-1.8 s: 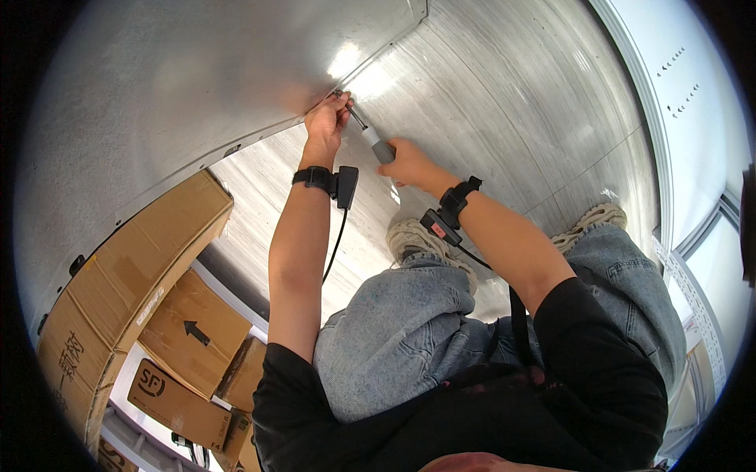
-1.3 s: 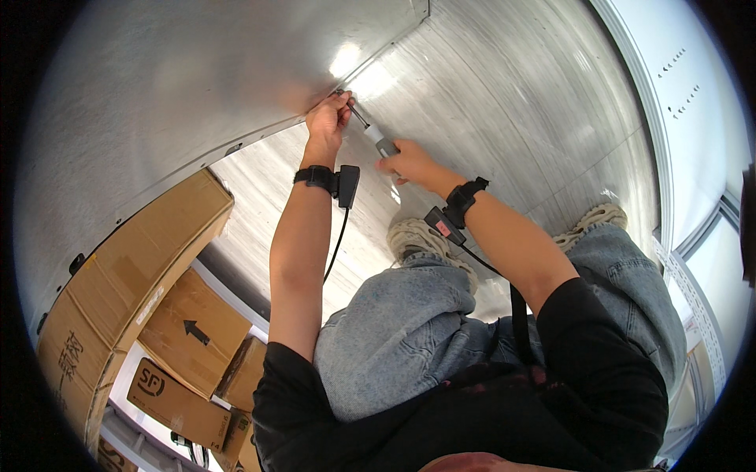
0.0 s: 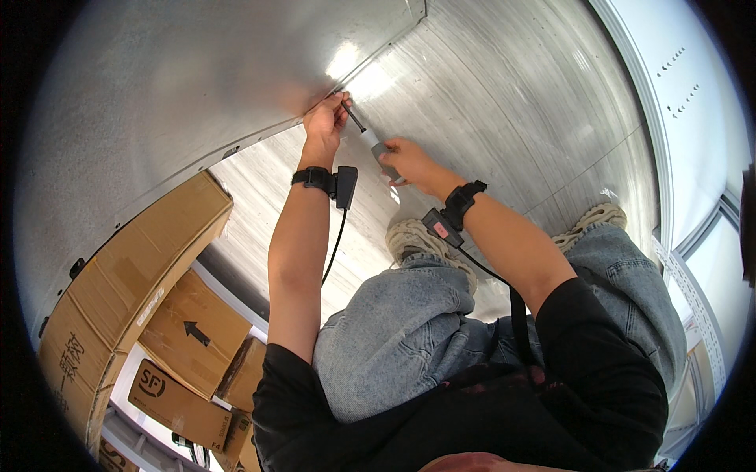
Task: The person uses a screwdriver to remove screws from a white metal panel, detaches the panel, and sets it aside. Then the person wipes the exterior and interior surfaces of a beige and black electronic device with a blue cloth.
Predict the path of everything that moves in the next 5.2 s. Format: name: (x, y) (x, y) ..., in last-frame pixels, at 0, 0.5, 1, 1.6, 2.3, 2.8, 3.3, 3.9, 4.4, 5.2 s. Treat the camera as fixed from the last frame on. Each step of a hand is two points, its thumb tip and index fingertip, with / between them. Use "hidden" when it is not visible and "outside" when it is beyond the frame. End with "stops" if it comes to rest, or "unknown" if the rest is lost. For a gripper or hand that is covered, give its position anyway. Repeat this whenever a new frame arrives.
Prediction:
gray-handled screwdriver: (372, 139) (374, 138) (372, 140) (374, 145) (388, 141) outside hidden hidden hidden hidden
metal panel with round vent: (195, 94) (195, 94) (195, 94) (195, 94) (195, 94) (195, 94) outside outside outside hidden
left hand: (339, 93)/(344, 93) (337, 91)/(340, 92) (336, 93)/(340, 93) (337, 98)/(343, 96) (328, 92)/(336, 90) (296, 83)/(302, 80) (255, 72)/(263, 71) (263, 78)/(271, 78) (316, 90)/(321, 90) (535, 55)/(526, 57)
right hand: (377, 154)/(378, 153) (376, 157)/(378, 151) (371, 157)/(377, 149) (378, 155)/(376, 151) (389, 154)/(396, 159) outside unknown

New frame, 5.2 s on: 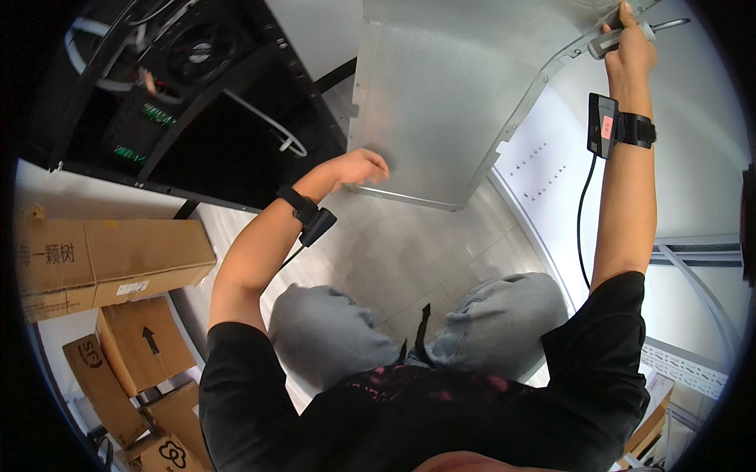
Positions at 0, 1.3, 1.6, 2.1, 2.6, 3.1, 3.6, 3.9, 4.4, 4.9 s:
gray-handled screwdriver: (626, 37) (651, 133) (639, 158) (626, 181) (619, 184) (606, 167) (564, 132) (556, 131) (551, 155) (558, 182)
metal panel with round vent: (455, 83) (529, 87) (531, 91) (529, 113) (527, 89) (535, 82) (509, 78) (510, 77) (510, 81) (458, 92)
left hand: (386, 177)/(385, 179) (388, 102)/(389, 103) (387, 84)/(387, 86) (417, 70)/(414, 74) (434, 85)/(431, 87) (463, 92)/(463, 98) (442, 69)/(444, 73) (441, 69)/(443, 72) (484, 122)/(485, 123) (516, 175)/(518, 172)
right hand: (625, 4)/(620, 8) (650, 109)/(650, 112) (632, 132)/(639, 131) (621, 154)/(631, 156) (617, 159)/(627, 157) (603, 144)/(612, 143) (555, 112)/(567, 114) (546, 110)/(556, 114) (543, 137)/(546, 140) (550, 170)/(553, 172)

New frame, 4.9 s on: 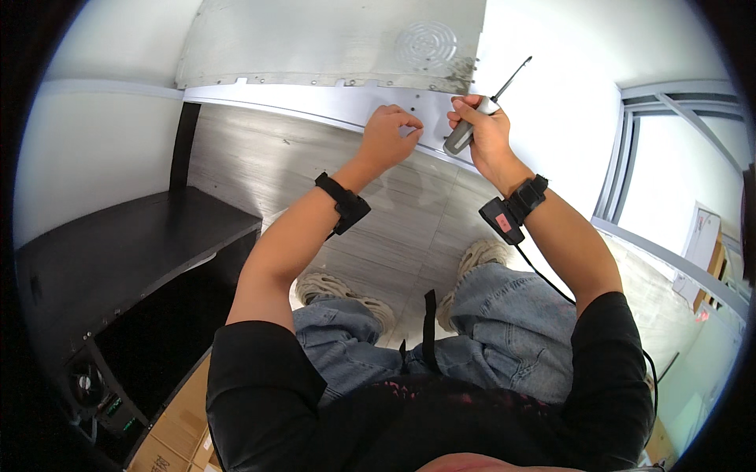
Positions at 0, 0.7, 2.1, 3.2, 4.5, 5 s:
gray-handled screwdriver: (480, 114) (503, 134) hidden hidden hidden hidden
right hand: (459, 104)/(465, 102) (495, 130)/(514, 126) unknown

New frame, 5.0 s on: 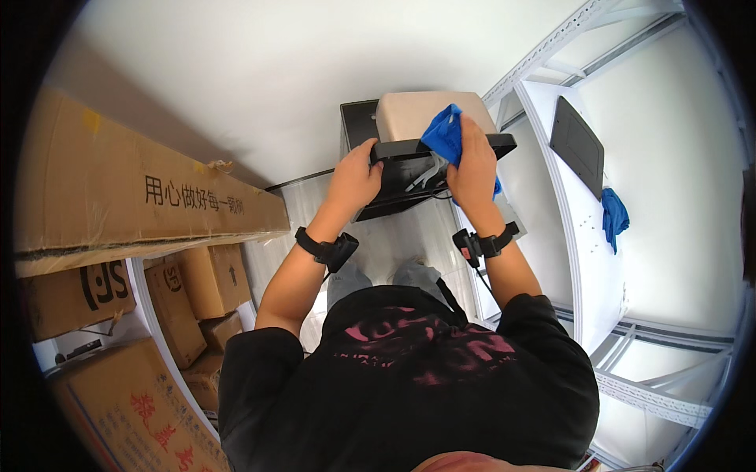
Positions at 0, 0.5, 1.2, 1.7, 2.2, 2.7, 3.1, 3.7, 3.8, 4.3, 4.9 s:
folded blue cloth: (451, 139) (409, 158) (513, 151) (422, 166) (514, 152) (510, 131) (493, 136) (492, 126) (503, 120) (429, 117) (438, 123)
left hand: (378, 164)/(375, 142) (373, 169)/(375, 156) (375, 169)/(376, 152) (364, 169)/(370, 152) (358, 169)/(357, 154) (395, 157)/(365, 126) (416, 162)/(390, 136) (418, 165)/(386, 138) (419, 166)/(386, 138) (415, 166)/(393, 151) (413, 166)/(392, 146)
right hand: (462, 162)/(466, 121) (398, 166)/(387, 137) (515, 157)/(515, 133) (394, 173)/(391, 142) (508, 159)/(506, 134) (517, 142)/(510, 120) (493, 145)/(481, 127) (498, 132)/(487, 116) (506, 129)/(497, 113) (430, 129)/(425, 109) (426, 130)/(427, 115)

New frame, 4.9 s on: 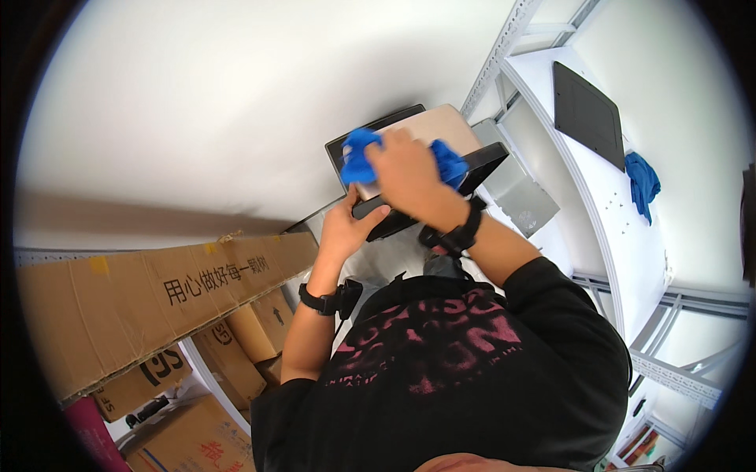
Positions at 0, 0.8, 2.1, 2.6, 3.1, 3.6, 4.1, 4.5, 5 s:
folded blue cloth: (396, 159) (388, 150) (487, 150) (400, 187) (455, 134) (442, 220) (414, 221) (421, 216) (411, 214)
left hand: (384, 211)/(364, 191) (384, 210)/(360, 187) (385, 212)/(355, 183) (379, 217)/(361, 197) (381, 206)/(356, 181) (388, 206)/(358, 177) (357, 221)/(357, 179) (347, 217)/(358, 178) (347, 215)/(359, 175)
right hand: (387, 170)/(383, 153) (377, 160)/(360, 134) (500, 155)/(477, 140) (389, 205)/(366, 190) (447, 145)/(435, 118) (449, 235)/(445, 211) (405, 225)/(392, 203) (409, 211)/(392, 192) (393, 219)/(378, 196)

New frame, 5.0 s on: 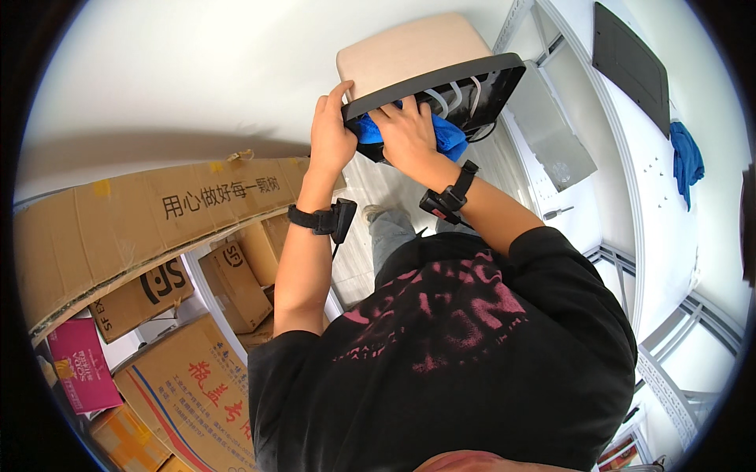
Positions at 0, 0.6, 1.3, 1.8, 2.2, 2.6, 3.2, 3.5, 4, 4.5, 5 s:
folded blue cloth: (411, 130) (415, 130) (418, 131) (481, 112) (440, 122) (466, 111) (470, 109) (443, 114) (466, 109) (464, 109) (484, 106)
left hand: (338, 126)/(350, 83) (337, 124)/(349, 81) (340, 124)/(345, 83) (394, 147)/(405, 121) (402, 134)/(410, 89) (402, 134)/(404, 94) (395, 137)/(401, 100) (391, 136)/(393, 104) (392, 134)/(400, 102) stops
right hand: (391, 134)/(373, 107) (394, 133)/(380, 106) (410, 134)/(385, 104) (488, 125)/(481, 89) (448, 129)/(431, 96) (466, 110)/(453, 80) (458, 105)/(450, 78) (424, 109)/(416, 90) (444, 102)/(439, 85) (448, 103)/(435, 81) (483, 105)/(472, 73)

